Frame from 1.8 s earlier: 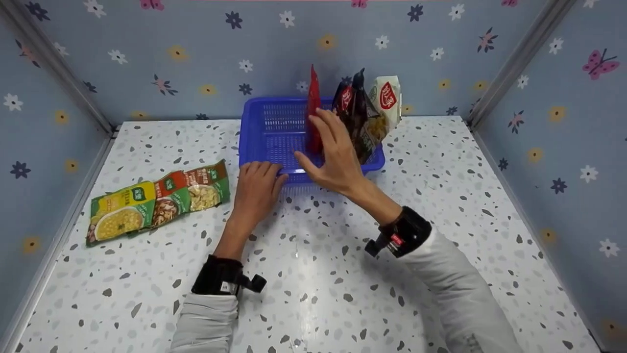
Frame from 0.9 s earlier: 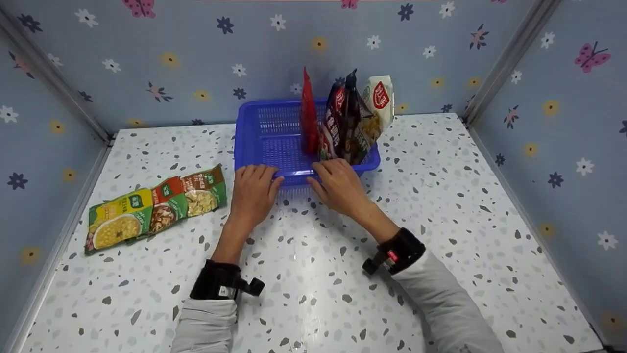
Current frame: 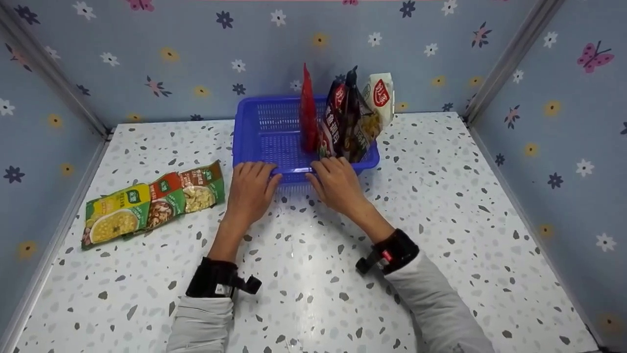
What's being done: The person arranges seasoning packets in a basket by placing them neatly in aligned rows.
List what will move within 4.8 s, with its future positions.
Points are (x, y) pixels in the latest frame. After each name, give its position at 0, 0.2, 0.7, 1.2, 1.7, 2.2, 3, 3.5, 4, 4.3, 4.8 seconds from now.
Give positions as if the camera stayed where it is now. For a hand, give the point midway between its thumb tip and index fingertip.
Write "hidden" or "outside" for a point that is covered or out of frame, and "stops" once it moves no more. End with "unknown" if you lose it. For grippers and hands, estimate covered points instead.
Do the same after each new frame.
brown and green soup packet: (200, 188) (200, 188) (200, 188) (200, 188) (205, 182) (206, 184) (205, 157) (258, 165) (302, 167) (311, 173) (314, 185)
left hand: (273, 166) (271, 164) (231, 164) (217, 181) (210, 181) (202, 180) (181, 153) (226, 157) (264, 157) (273, 160) (284, 168)
right hand: (302, 165) (302, 165) (302, 165) (302, 164) (303, 166) (303, 165) (302, 165) (302, 164) (308, 154) (324, 141) (318, 159)

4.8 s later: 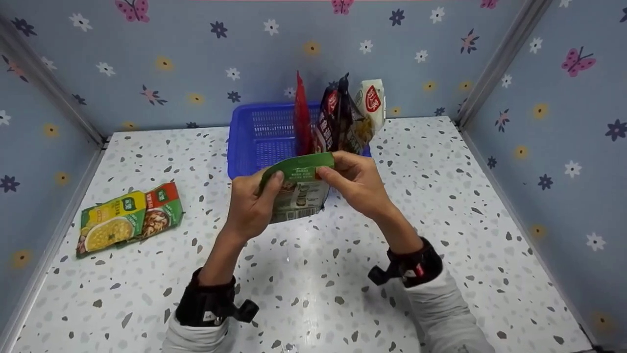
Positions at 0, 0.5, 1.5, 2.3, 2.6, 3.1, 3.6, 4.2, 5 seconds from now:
brown and green soup packet: (297, 187) (301, 188) (323, 174) (308, 157) (290, 149) (296, 151) (313, 159) (315, 160) (326, 151)
left hand: (278, 174) (283, 174) (317, 188) (301, 171) (285, 159) (275, 154) (286, 159) (287, 160) (308, 174)
right hand: (311, 164) (314, 164) (340, 148) (340, 134) (330, 142) (308, 162) (312, 161) (316, 167) (330, 161)

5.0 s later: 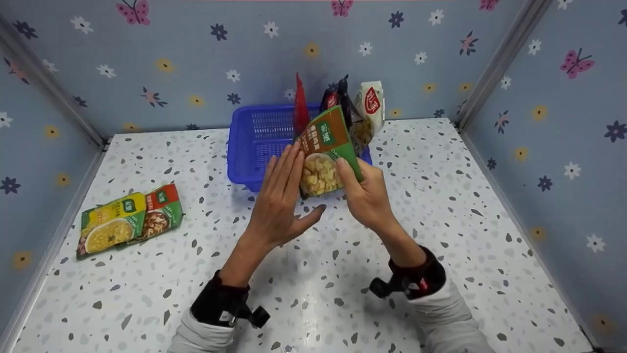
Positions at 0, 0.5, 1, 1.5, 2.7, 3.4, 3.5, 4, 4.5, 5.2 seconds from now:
brown and green soup packet: (325, 153) (345, 140) (345, 140) (341, 140) (300, 127) (291, 146) stops
left hand: (307, 176) (270, 163) (264, 172) stops
right hand: (329, 163) (349, 151) (349, 147) (344, 147) (298, 129) (284, 145) (287, 147) (293, 151) (292, 150) (289, 154)

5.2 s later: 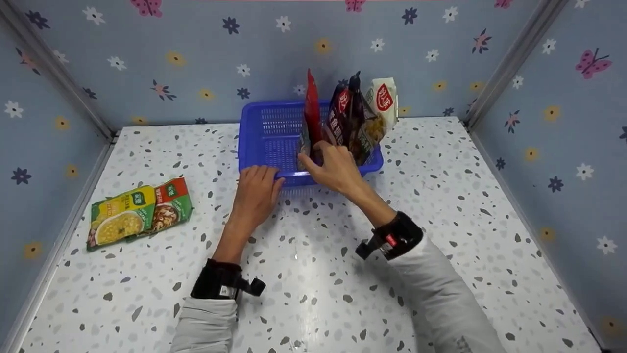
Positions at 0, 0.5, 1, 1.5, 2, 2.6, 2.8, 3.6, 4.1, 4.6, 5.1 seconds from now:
yellow and green corn soup packet: (122, 217) (122, 217) (122, 217) (122, 217) (122, 217) (122, 217) (122, 217) (122, 217) (125, 213) (118, 198) (146, 175)
left hand: (274, 171) (275, 170) (275, 170) (275, 170) (261, 167) (183, 181) (158, 191) (140, 205) (132, 211) (106, 199) (126, 168)
right hand: (300, 150) (307, 168) stops

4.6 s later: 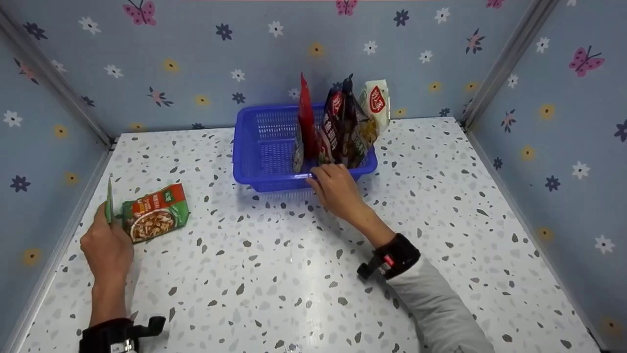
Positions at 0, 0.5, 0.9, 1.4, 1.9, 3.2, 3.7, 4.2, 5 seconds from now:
yellow and green corn soup packet: (110, 204) (133, 182) (201, 167) (260, 160) (281, 171) (303, 183) (313, 174) (312, 174) (308, 170)
left hand: (103, 205) (120, 174) (181, 159) (244, 153) (266, 162) (287, 172) (306, 186) (306, 188) (301, 181)
right hand: (301, 171) (301, 171) (302, 171) (303, 171) (303, 158) (318, 159) (332, 151) (331, 152) (328, 144)

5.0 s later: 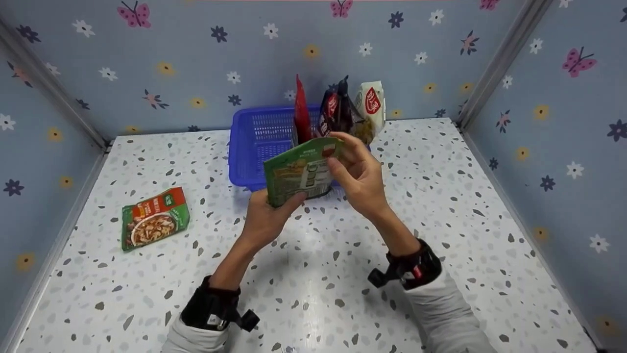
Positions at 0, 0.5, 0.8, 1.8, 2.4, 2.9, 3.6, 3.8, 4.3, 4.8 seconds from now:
yellow and green corn soup packet: (302, 172) (289, 162) (291, 161) (297, 170) (298, 170) (321, 151) (336, 142) (336, 142) (335, 140) (306, 129)
left hand: (297, 182) (283, 173) (270, 166) (275, 171) (278, 171) (281, 173) (256, 174) stops
right hand: (323, 145) (317, 145) (305, 158) (297, 174) (302, 177) (325, 163) (339, 150) (340, 150) (338, 150) (303, 133)

